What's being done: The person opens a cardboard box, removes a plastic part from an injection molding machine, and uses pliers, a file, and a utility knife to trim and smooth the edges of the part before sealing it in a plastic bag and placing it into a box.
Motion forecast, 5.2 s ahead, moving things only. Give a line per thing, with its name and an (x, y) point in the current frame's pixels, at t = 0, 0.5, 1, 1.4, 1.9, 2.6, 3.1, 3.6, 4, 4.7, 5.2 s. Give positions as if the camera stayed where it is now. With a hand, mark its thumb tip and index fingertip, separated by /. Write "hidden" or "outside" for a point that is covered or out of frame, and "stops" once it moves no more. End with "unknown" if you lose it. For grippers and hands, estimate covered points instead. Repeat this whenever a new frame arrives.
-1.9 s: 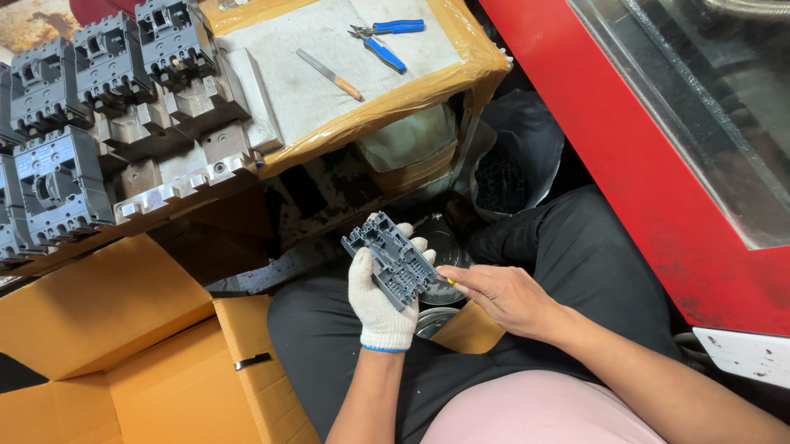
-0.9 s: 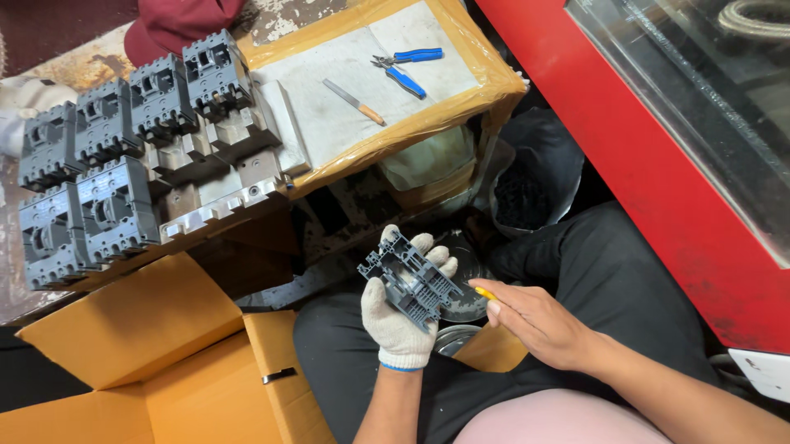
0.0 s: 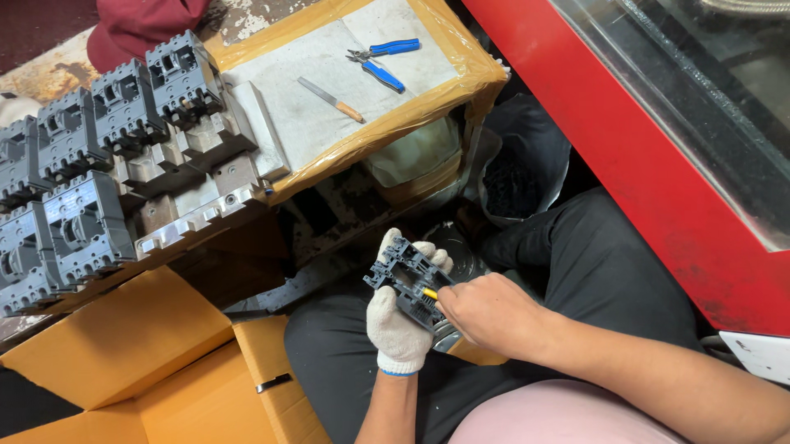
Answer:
gray plastic breaker housing: (409, 281) (412, 283) (468, 275) (134, 162) (155, 153) (162, 155) (151, 192) stops
gray plastic breaker housing: (184, 78) (184, 78) (184, 78) (184, 78) (184, 78) (184, 78) (186, 87) (152, 25) (194, 113) (248, 140) (218, 133)
yellow utility knife: (431, 294) (463, 294) (502, 241) (469, 251) (461, 252) (451, 252) (451, 253) (450, 231) (373, 98) (356, 93) (356, 93)
left hand: (385, 291)/(395, 233) (370, 274)/(392, 234) (479, 299)/(429, 243) (176, 163)/(109, 134) (169, 138)/(131, 130) (196, 143)/(148, 130) (201, 38)/(170, 40) (187, 46)/(162, 33) (184, 100)/(188, 82) (236, 142)/(239, 135) (201, 117)/(206, 107)
right hand: (439, 309)/(459, 307) (461, 316)/(455, 282) (477, 259)/(476, 251) (470, 262)/(462, 248) (466, 266)/(454, 250) (458, 263)/(450, 251) (460, 260)/(457, 253) (463, 240)/(456, 235) (395, 102)/(386, 103) (401, 161)/(401, 151) (408, 148)/(407, 138)

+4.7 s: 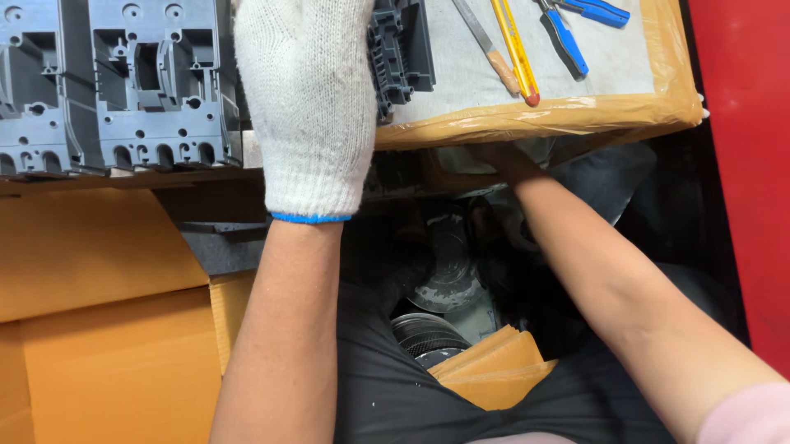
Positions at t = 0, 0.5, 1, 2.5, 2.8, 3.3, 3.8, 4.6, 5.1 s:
gray plastic breaker housing: (395, 52) (392, 32) (477, 8) (502, 303) (517, 323) (489, 290) (547, 317) (543, 337) (550, 346)
clear plastic bag: hidden hidden (576, 237) (518, 296) (515, 294) (546, 258) (545, 260) (592, 244) (603, 254)
left hand: (343, 32)/(349, 20) outside outside (470, 277)/(486, 272) (480, 297)/(507, 292) (461, 273)/(468, 265) (518, 304)/(523, 285) (513, 331)/(518, 307) (522, 335)/(530, 311)
right hand: (464, 128)/(468, 115) (479, 116)/(483, 104) (596, 252)/(592, 236) (525, 315)/(511, 310) (531, 307)/(527, 309) (569, 265)/(552, 287) (569, 270)/(539, 273) (616, 254)/(586, 255) (628, 262)/(591, 266)

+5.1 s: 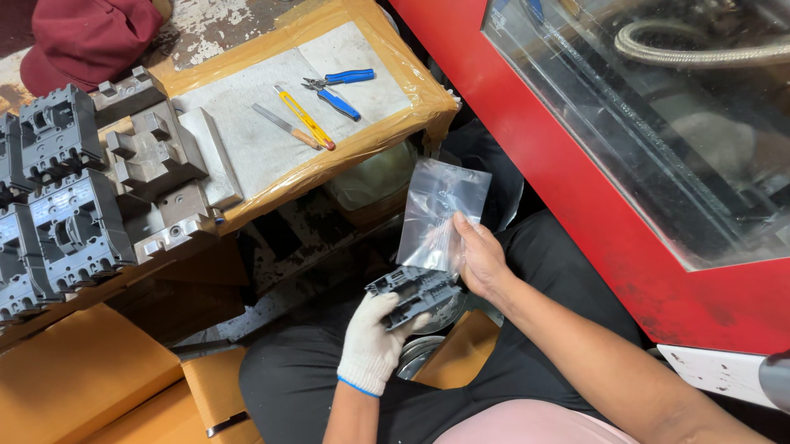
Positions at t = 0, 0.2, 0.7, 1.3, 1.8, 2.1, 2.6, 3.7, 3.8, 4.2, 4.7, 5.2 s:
gray plastic breaker housing: (413, 295) (395, 282) (393, 272) (382, 272) (387, 267) (404, 267) (408, 272) (411, 301) (419, 302) (418, 277) (248, 363) outside
clear plastic bag: (441, 216) (442, 217) (426, 231) (404, 243) (403, 250) (406, 262) (410, 267) (413, 300) (420, 301) (416, 274) (282, 319) outside
left hand: (393, 296)/(400, 278) (373, 291)/(380, 279) (382, 291)/(377, 266) (375, 284)/(363, 256) (395, 279)/(369, 252) (402, 277)/(385, 255) (421, 295)/(396, 252) (374, 277)/(376, 261) (387, 284)/(387, 266) (420, 298)/(395, 258) (265, 367)/(245, 328) outside
right hand: (460, 213)/(440, 228) (462, 211)/(440, 222) (439, 237)/(420, 241) (423, 273)/(427, 258) (415, 274)/(427, 278) (419, 266)/(429, 271) (435, 258)/(442, 266) (417, 296)/(388, 309) (421, 312)/(398, 288) (403, 316)/(427, 261) (407, 317)/(394, 286) (435, 252)/(427, 244)

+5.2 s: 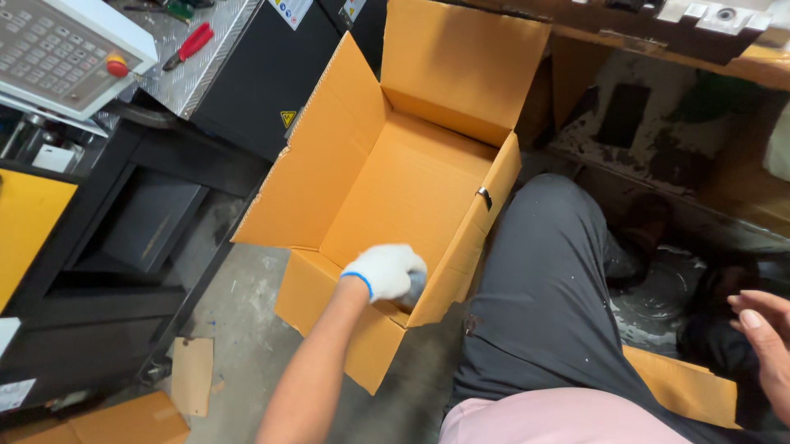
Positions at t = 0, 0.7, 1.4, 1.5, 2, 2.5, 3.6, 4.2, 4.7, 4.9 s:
gray plastic breaker housing: (413, 287) (407, 296) (456, 284) (456, 284) hidden hidden hidden hidden hidden hidden
clear plastic bag: (413, 287) (405, 296) (368, 289) stops
left hand: (403, 279)/(419, 278) (398, 282)/(411, 280) (621, 249)/(637, 224) (689, 276)/(700, 255) (629, 303)/(626, 295) (644, 314)/(639, 309) (648, 327)/(636, 325) (645, 327)/(636, 325) (649, 327)/(639, 326) (654, 328)/(647, 324)
right hand: (750, 313)/(744, 298) (756, 309)/(750, 297) (627, 345)/(630, 323) (606, 355)/(603, 325) (614, 335)/(634, 332) (646, 329)/(646, 315) (643, 339)/(653, 322) stops

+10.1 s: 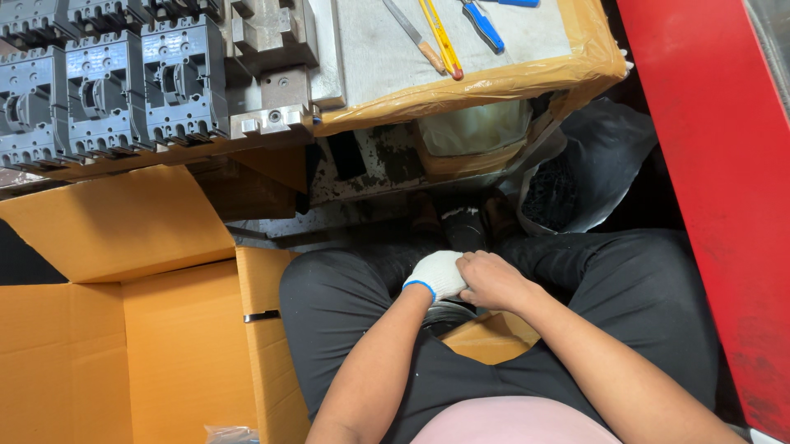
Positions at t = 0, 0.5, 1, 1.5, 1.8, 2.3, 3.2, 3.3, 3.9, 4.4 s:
red sliding machine door with windows: (726, 179) (726, 179) (726, 179) (726, 179) (726, 179) (726, 179) outside outside outside outside
left hand: (469, 276)/(465, 276) (467, 275)/(464, 277) (467, 277)/(463, 277) (467, 276)/(463, 277) (467, 278)/(463, 278) (465, 277)/(463, 274) (652, 202)/(676, 128) outside outside outside
right hand: (465, 291)/(465, 271) (464, 292)/(464, 271) (465, 292)/(465, 272) (463, 292)/(464, 271) (463, 293)/(464, 273) (455, 301)/(457, 275) outside outside outside outside

